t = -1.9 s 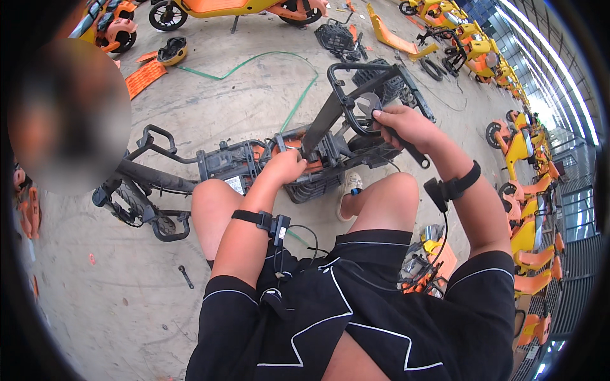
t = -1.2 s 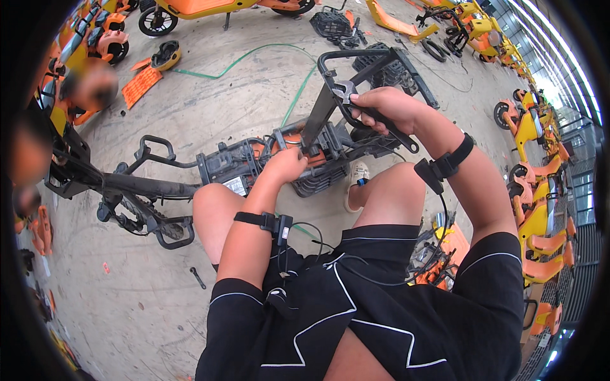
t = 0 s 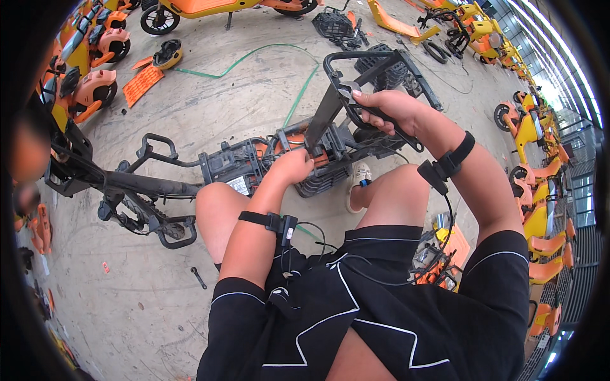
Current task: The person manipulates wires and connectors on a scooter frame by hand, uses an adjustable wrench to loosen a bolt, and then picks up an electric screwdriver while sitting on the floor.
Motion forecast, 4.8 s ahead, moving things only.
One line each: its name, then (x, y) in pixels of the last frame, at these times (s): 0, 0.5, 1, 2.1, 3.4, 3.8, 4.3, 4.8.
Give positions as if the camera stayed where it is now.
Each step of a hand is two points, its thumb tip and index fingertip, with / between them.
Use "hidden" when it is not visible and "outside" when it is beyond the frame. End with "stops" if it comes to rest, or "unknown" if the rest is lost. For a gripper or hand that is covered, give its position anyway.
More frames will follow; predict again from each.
adjustable wrench: (378, 114) (373, 97) (394, 89) (378, 98) (379, 113) (383, 117) (384, 112) (377, 126)
thin metal screwdriver bit: hidden hidden hidden (347, 75) (356, 75) (334, 82) (327, 76) (325, 82)
left hand: (312, 162)/(305, 164) (313, 164)/(304, 164) (296, 143)/(300, 132) (337, 74)/(340, 62) (340, 78)/(352, 67) (335, 79)/(333, 61) (331, 84)/(326, 69) (328, 91)/(326, 81)
right hand: (354, 94)/(368, 117) (362, 106)/(377, 111) (381, 75)/(378, 85) (369, 75)/(366, 84) (373, 75)/(367, 87) (377, 95)/(372, 97) (378, 91)/(368, 102) (365, 100)/(361, 117)

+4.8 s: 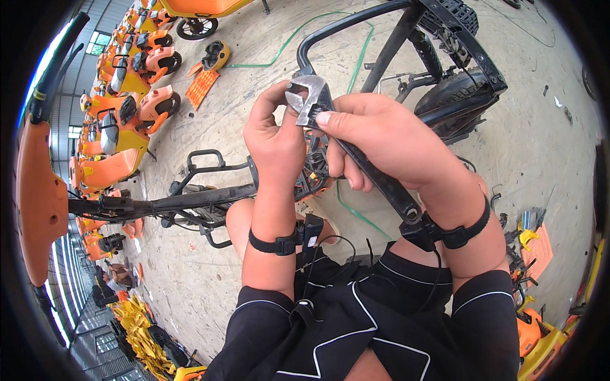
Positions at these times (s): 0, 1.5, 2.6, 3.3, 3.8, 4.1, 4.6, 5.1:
adjustable wrench: (355, 152) (351, 163) (354, 158) (353, 156) (352, 134) (365, 131) (360, 82) (364, 76)
thin metal screwdriver bit: (291, 90) hidden hidden hidden hidden (314, 90) (315, 80) (318, 78)
left hand: (299, 100)/(294, 87) (295, 106)/(290, 90) (298, 108)/(293, 91) (300, 110)/(297, 90) (311, 94)/(310, 82) (318, 94)/(314, 82) (324, 88)/(321, 80) (329, 87)/(326, 77)
right hand: (324, 117)/(326, 143) (302, 102)/(316, 141) (303, 110)/(324, 142) (305, 109)/(328, 144) (302, 94)/(330, 130) (315, 115)/(346, 128) (370, 95)/(382, 86) (384, 88)/(377, 71)

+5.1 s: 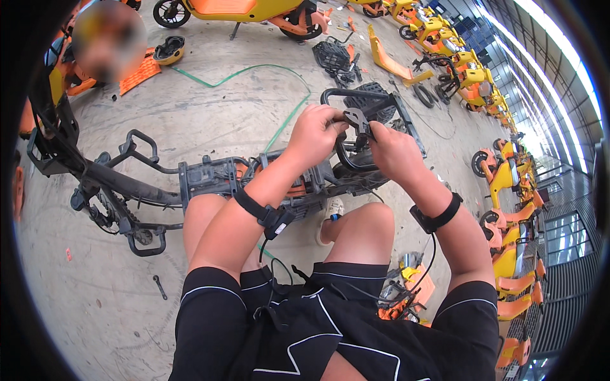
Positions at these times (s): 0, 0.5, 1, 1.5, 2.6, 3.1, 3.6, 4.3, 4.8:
adjustable wrench: (364, 130) (358, 109) (352, 101) (328, 96) (372, 150) (356, 107) (327, 93) (383, 146) (357, 104)
left hand: (343, 127)/(343, 121) (346, 130)/(342, 123) (348, 131)/(342, 126) (349, 133)/(345, 123) (335, 130)/(330, 128) (337, 129)/(327, 127) (343, 133)/(344, 126) stops
right hand: (373, 141)/(374, 131) (354, 100)/(366, 96) (357, 93)/(341, 80) (316, 94)/(302, 61) (399, 174)/(395, 166) (374, 91)/(375, 98) (295, 62)/(285, 42) (408, 182)/(409, 166) (359, 84)/(361, 79)

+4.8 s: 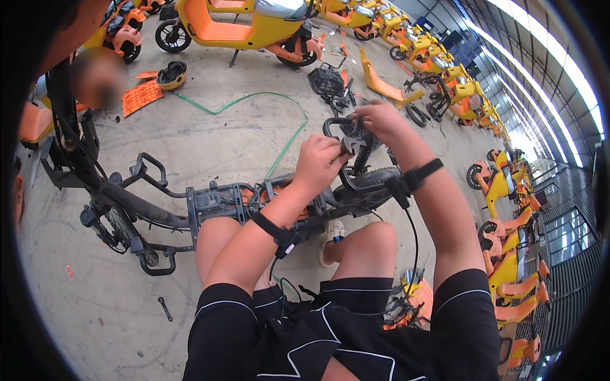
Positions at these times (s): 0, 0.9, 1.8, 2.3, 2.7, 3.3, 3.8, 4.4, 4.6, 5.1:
adjustable wrench: (356, 131) (388, 168) (345, 187) (382, 162) (346, 129) (332, 173) (385, 159) (347, 112) (351, 115) (368, 127)
left hand: (349, 158)/(346, 153) (349, 157)/(346, 152) (338, 163)/(346, 148) (339, 154)/(335, 150) (339, 157)/(334, 151) (326, 157)/(327, 147) (344, 156)/(339, 150) (347, 160)/(343, 153) stops
right hand: (358, 113)/(360, 108) (412, 183)/(415, 173) (330, 223)/(323, 211) (406, 167)/(401, 158) (351, 104)/(352, 105) (310, 227)/(307, 216) (415, 167)/(416, 155) (336, 67)/(335, 69) (339, 71)/(338, 74) (379, 91)/(372, 95)

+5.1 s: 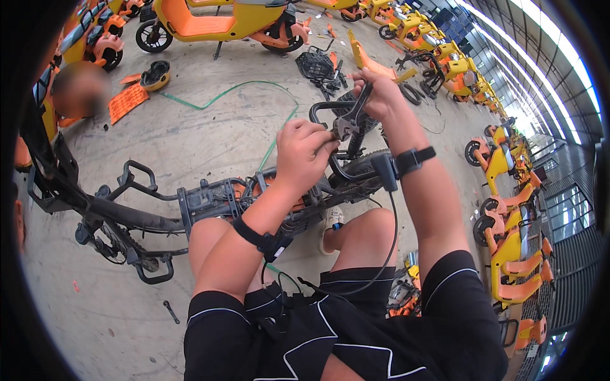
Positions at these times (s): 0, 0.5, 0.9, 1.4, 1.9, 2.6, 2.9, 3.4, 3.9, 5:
adjustable wrench: (356, 109) (357, 153) (353, 212) (337, 213) (268, 200) hidden hidden hidden hidden hidden
thin metal screwdriver bit: (329, 139) (318, 172) (314, 187) hidden hidden (245, 222) hidden hidden hidden hidden
left hand: (334, 145)/(331, 138) (326, 181)/(327, 172) (316, 189)/(318, 189) (301, 177)/(298, 184) (213, 197)/(227, 201) (255, 216)/(252, 225) (268, 221)/(262, 224) (264, 241)/(259, 239) (261, 261)/(250, 245) (224, 227)/(230, 230)
right hand: (366, 69)/(359, 74) (388, 130)/(384, 124) (391, 222)/(376, 221) (360, 225)/(350, 219) (283, 202)/(275, 205) (269, 205)/(268, 205) (267, 218)/(264, 219) (265, 235)/(264, 236) (287, 215)/(280, 217) (295, 312)/(298, 311)

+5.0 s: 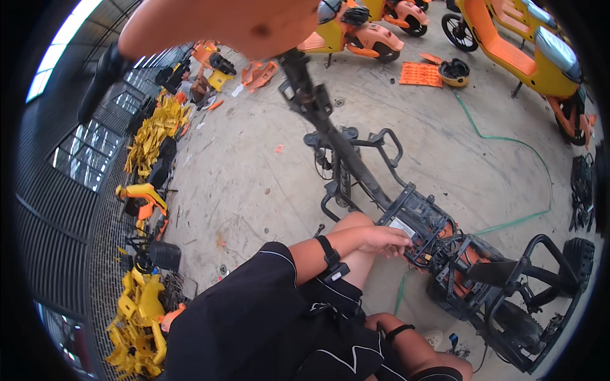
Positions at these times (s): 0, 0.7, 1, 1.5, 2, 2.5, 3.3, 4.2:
left hand: (408, 240)/(410, 247) (352, 275)/(353, 275) (339, 249)/(340, 247) unknown
right hand: (364, 331)/(365, 334) (382, 320)/(383, 317) outside outside outside (415, 201)/(438, 220) (91, 141)/(99, 132) (168, 174)/(173, 170)

